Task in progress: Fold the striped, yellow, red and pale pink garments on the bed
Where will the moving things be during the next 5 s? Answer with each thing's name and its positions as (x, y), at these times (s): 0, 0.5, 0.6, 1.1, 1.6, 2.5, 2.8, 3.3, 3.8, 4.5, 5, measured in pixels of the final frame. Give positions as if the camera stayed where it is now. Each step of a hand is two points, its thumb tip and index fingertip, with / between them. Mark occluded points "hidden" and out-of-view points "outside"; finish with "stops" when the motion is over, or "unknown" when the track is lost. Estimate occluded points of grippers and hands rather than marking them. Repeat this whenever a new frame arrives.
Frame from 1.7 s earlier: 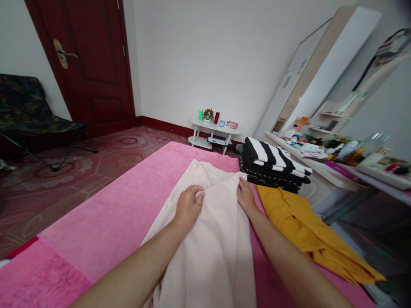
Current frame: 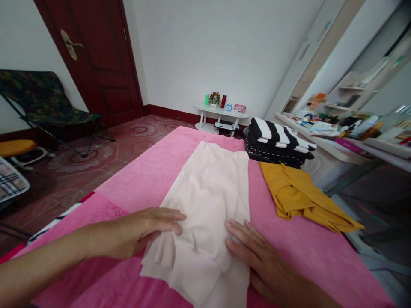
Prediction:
pale pink printed sweatshirt: (205, 216) (211, 214) (212, 217) (225, 178) (219, 182) (220, 179) (220, 178) (219, 177) (220, 177) (220, 181) (219, 175)
left hand: (154, 237)/(183, 233) (166, 249)/(185, 242) (166, 269)/(186, 260) (208, 144)/(210, 152) (201, 152)/(198, 157) (222, 204)/(228, 182) (210, 197)/(223, 180) (206, 190)/(220, 184) (207, 190)/(220, 184) (215, 201)/(216, 192) (218, 194)/(219, 179)
right hand: (250, 263)/(228, 245) (230, 249)/(220, 236) (237, 267)/(225, 254) (256, 170)/(254, 160) (248, 169)/(247, 169) (250, 174)/(249, 173) (264, 200)/(265, 201) (259, 212)/(265, 220) (261, 213)/(264, 219) (260, 222)/(268, 228) (231, 196)/(226, 183)

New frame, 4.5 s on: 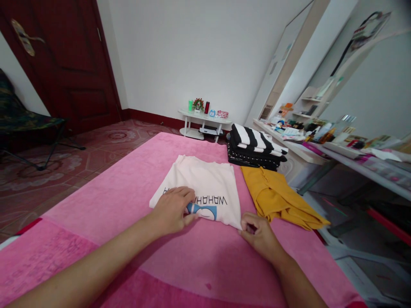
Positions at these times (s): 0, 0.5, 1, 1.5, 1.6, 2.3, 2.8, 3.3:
pale pink printed sweatshirt: (200, 190) (198, 184) (200, 189) (201, 190) (200, 191) (209, 159) (203, 187) (203, 184)
left hand: (194, 213)/(195, 202) (198, 204)/(199, 188) (200, 191)/(198, 172) (197, 167)/(194, 159) (192, 162)/(188, 157) (191, 133)/(187, 127) (158, 194)/(168, 195) (203, 192)/(202, 177)
right hand: (240, 230)/(248, 235) (210, 207)/(205, 192) (200, 185)/(200, 172) (211, 171)/(214, 164) (216, 168)/(220, 163) (235, 143)/(242, 136) (244, 213)/(233, 204) (215, 192)/(217, 181)

